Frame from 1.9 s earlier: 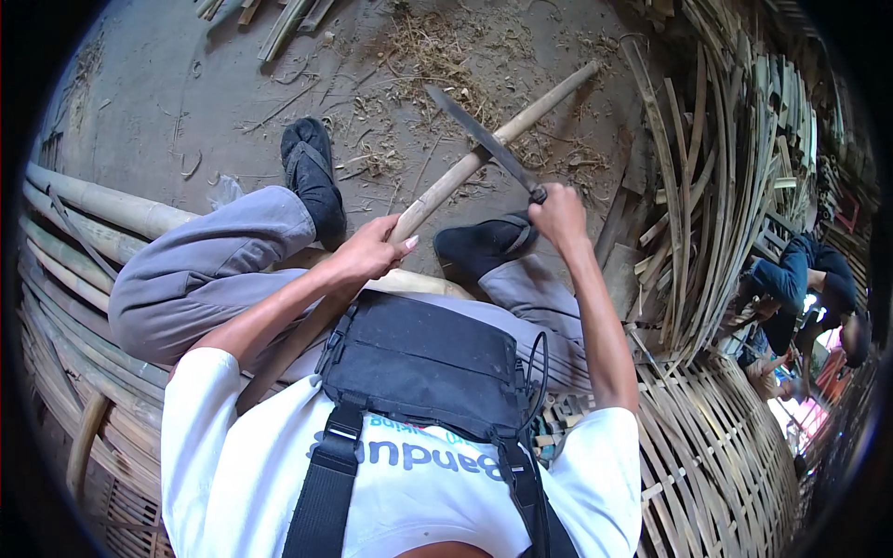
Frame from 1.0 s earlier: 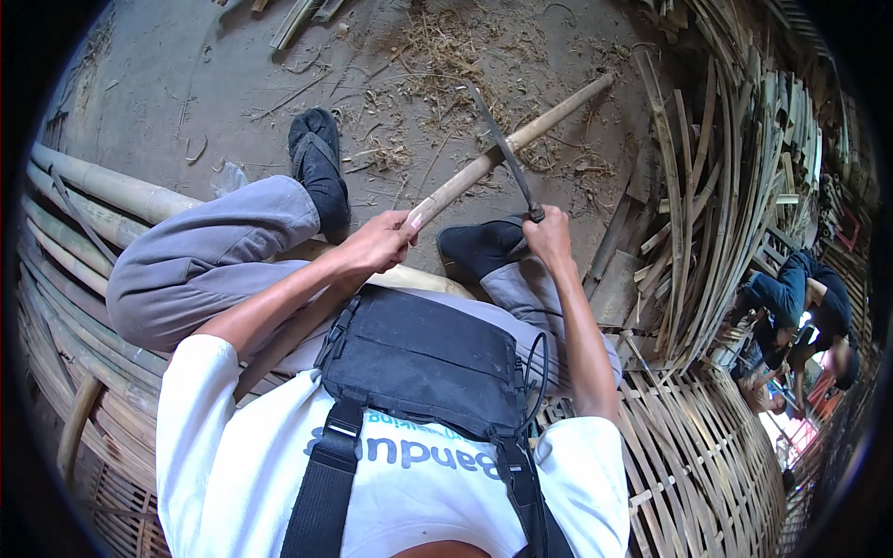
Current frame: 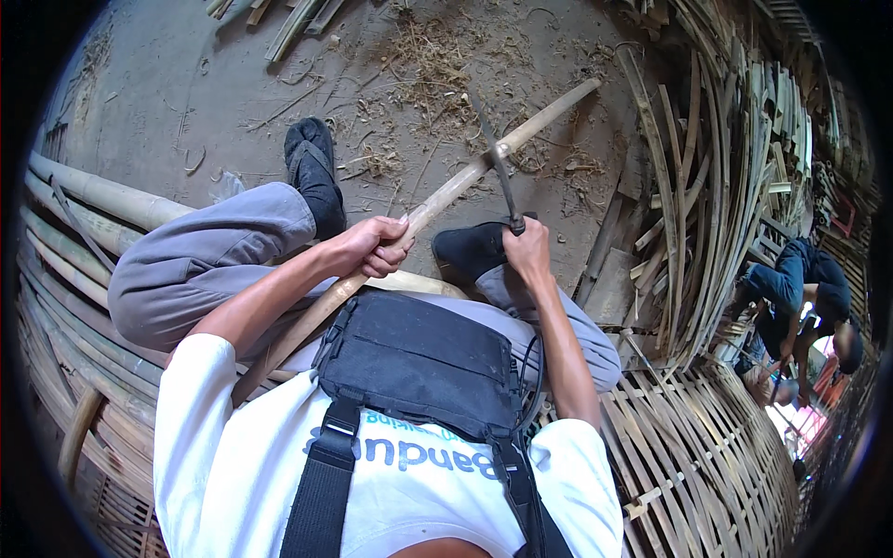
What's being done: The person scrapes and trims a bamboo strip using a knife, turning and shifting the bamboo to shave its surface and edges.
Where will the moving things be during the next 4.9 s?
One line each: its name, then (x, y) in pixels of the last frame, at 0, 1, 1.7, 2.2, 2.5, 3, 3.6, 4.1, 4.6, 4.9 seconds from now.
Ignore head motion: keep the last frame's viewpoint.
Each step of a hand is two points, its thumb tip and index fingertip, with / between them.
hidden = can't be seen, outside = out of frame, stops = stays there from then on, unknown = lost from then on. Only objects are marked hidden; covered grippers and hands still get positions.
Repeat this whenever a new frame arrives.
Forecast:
long split bamboo strip: (434, 205) (443, 209) (436, 207) (396, 226) (393, 159) (389, 106) (391, 95) (354, 127) (370, 148) (400, 140)
large knife with dark handle: (498, 167) (580, 176) (495, 177) (541, 150) (535, 110) (495, 138) (515, 126) (491, 131) (358, 233) (386, 192)
left hand: (409, 217)/(402, 245) (422, 227)/(412, 240) (412, 238)/(409, 230) (363, 256)/(373, 260) (348, 233)/(361, 205) (329, 168)/(336, 190) (347, 123)/(371, 142) (270, 181)/(337, 174) (297, 325)/(343, 250) (346, 299)/(356, 271)
right hand: (516, 225)/(517, 226) (562, 214)/(562, 223) (529, 227)/(530, 224) (548, 192)/(555, 194) (533, 164)/(545, 175) (499, 194)/(514, 207) (494, 195)/(508, 216) (483, 207)/(503, 225) (455, 275)/(459, 256) (475, 249)/(481, 238)

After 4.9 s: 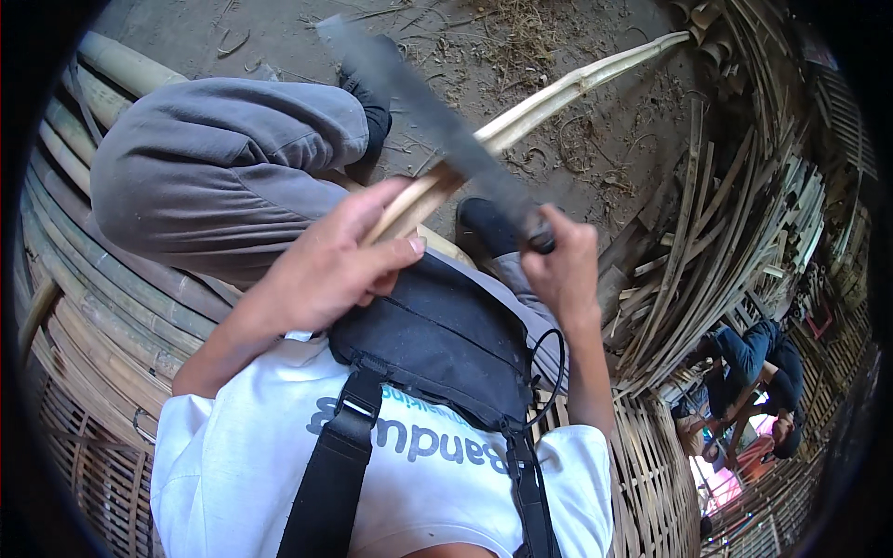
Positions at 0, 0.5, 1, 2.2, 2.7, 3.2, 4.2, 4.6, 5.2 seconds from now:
long split bamboo strip: (537, 107) (540, 117) (539, 103) (533, 89) (564, 65) (573, 56) (552, 63) (503, 68) (478, 68)
large knife with dark handle: (458, 144) (544, 126) (547, 108) (544, 85) (496, 85) (451, 97) (469, 98) (525, 70) (570, 81)
left hand: (420, 251)/(423, 221) (408, 245)/(411, 231) (411, 227)/(415, 218) (366, 229)/(365, 225) (337, 210)/(337, 214) (319, 213)/(312, 215) (308, 252)/(301, 253) (254, 282)/(254, 281) (209, 285)/(212, 287)
right hand: (529, 232)/(538, 224) (564, 208)/(564, 203) (555, 195)/(554, 191) (553, 166)/(554, 163) (530, 172)/(531, 167) (514, 164)/(517, 157) (538, 155)/(539, 148) (556, 151)/(556, 148) (576, 142)/(578, 141)

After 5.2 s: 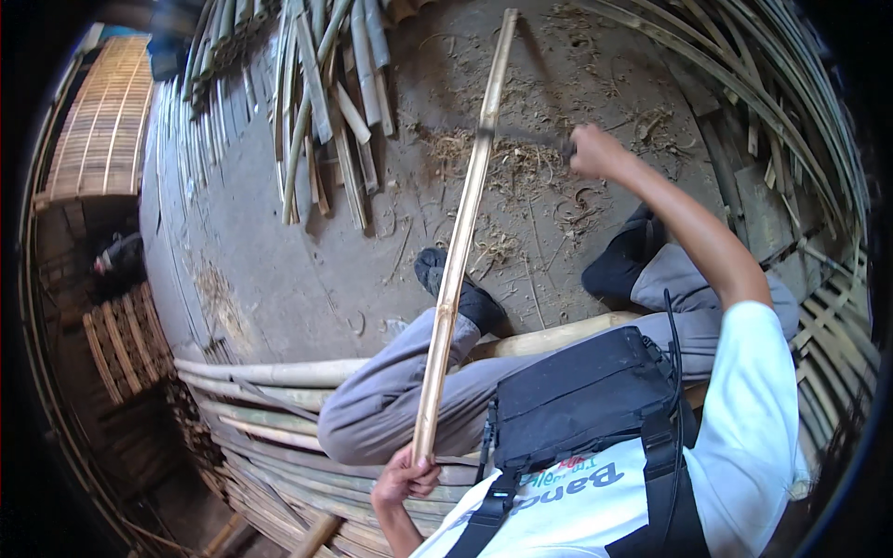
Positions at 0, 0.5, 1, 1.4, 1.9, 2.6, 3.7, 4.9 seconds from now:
long split bamboo strip: (465, 223) (465, 223) (483, 196) (488, 208) (480, 212) (491, 250) (477, 273) (375, 265)
large knife with dark handle: (519, 137) (532, 87) (535, 44) (543, 39) (543, 64) (570, 129) (583, 134) (569, 176)
left hand: (423, 461)/(430, 461) (416, 468)/(422, 473) (436, 456)/(441, 460) (451, 461)/(454, 464) (398, 452)/(388, 443) (441, 379)/(442, 390) (427, 395)/(426, 410) (343, 281)/(340, 259)
right hand: (578, 159)/(581, 154) (580, 113)/(580, 107) (577, 73)/(581, 69) (578, 70)/(585, 66) (573, 104)/(582, 104) (592, 155)/(599, 150) (618, 166)/(624, 162) (570, 212)/(588, 222)

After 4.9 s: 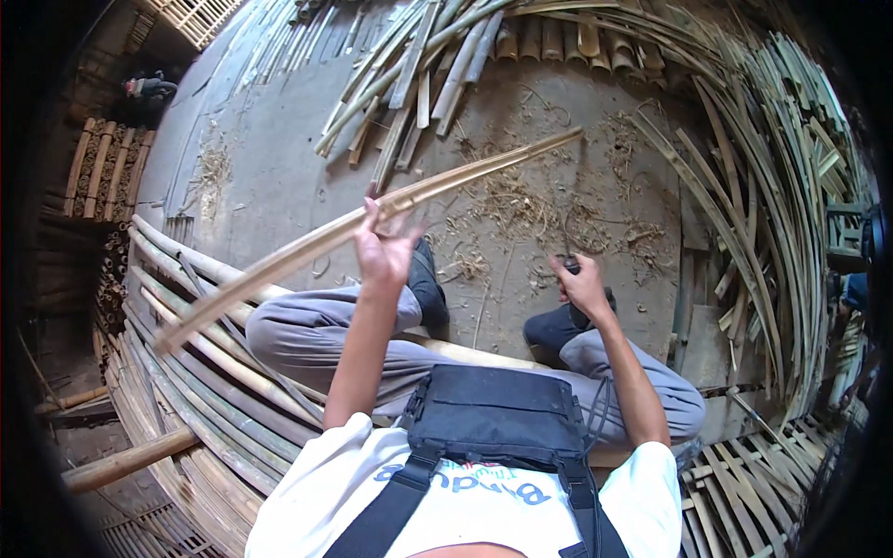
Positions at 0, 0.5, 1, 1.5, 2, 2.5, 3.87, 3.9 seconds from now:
long split bamboo strip: (393, 204) (414, 266) (446, 264) (449, 270) (437, 259) (437, 248) stops
large knife with dark handle: (565, 234) (544, 252) (461, 271) (509, 256) (534, 229) (541, 204) (570, 172) (570, 175)
left hand: (364, 199)/(370, 184) (406, 330)/(407, 294) (388, 325)/(391, 328) (386, 339)/(379, 331) (323, 362)/(316, 377) (316, 353)/(307, 365) (305, 366)/(294, 378) (305, 366)/(294, 378)
right hand: (551, 260)/(561, 277) (540, 286)/(552, 298) (510, 311)/(515, 301) (551, 290)/(554, 289) (578, 258)/(584, 260) (575, 243)/(579, 241) (587, 204)/(594, 208) (588, 207)/(595, 210)

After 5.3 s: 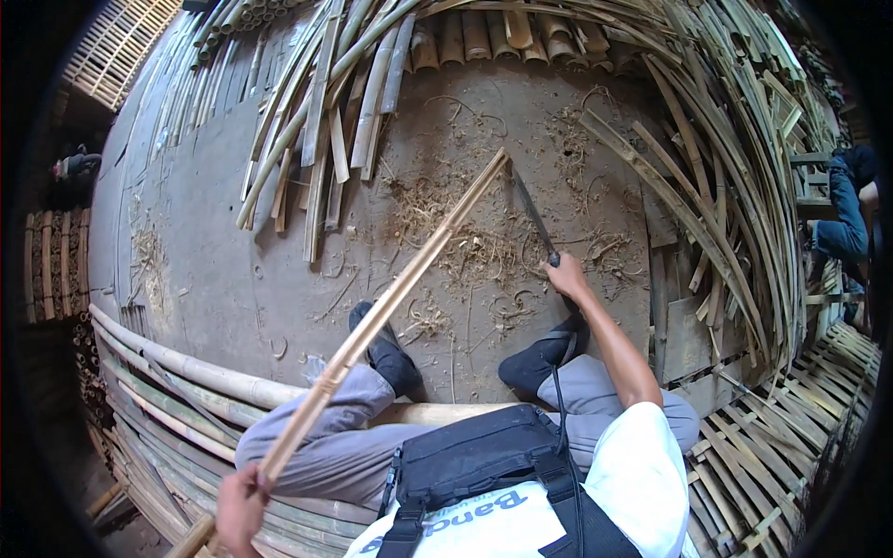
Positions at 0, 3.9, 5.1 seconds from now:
long split bamboo strip: (374, 321) (235, 233) (291, 398)
large knife with dark handle: (534, 219) (510, 251) (352, 335)
right hand: (542, 264)/(554, 268) (516, 294)/(521, 305) (422, 393)/(425, 375)

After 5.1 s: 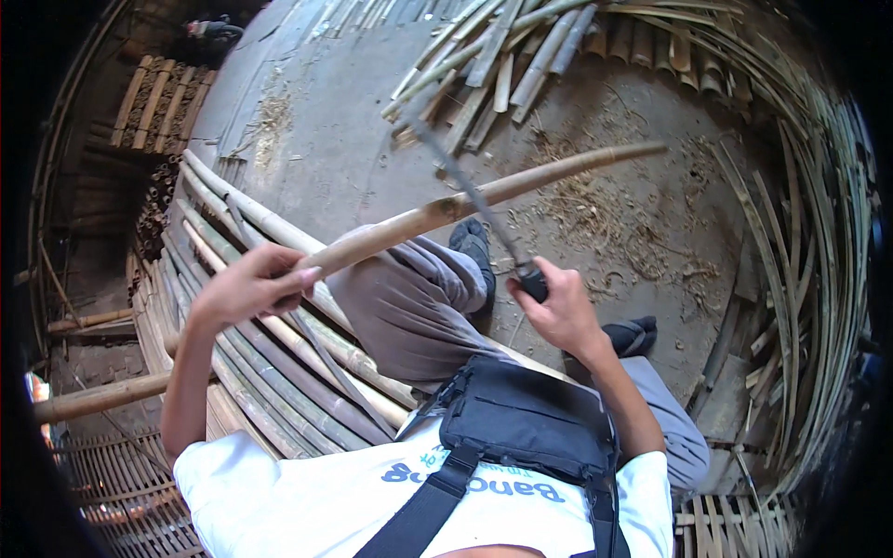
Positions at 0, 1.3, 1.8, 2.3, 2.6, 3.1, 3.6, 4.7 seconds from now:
long split bamboo strip: (405, 226) (440, 245) (435, 247) (443, 244) (445, 242) (444, 242) (440, 248) (446, 242)
large knife with dark handle: (481, 209) (551, 200) (519, 220) (567, 228) (568, 227) (538, 228) (546, 216) (551, 209)
left hand: (319, 275)/(304, 301) (364, 298)/(349, 298) (367, 299)/(349, 303) (368, 297)/(351, 299) (365, 298)/(350, 300) (367, 298)/(351, 300) (368, 300)/(352, 303) (374, 296)/(357, 300)
right hand: (515, 288)/(524, 275) (576, 272)/(580, 267) (553, 284)/(561, 285) (589, 303)/(594, 304) (572, 298)/(587, 302) (536, 308)/(548, 310) (541, 296)/(554, 297) (548, 291)/(559, 293)

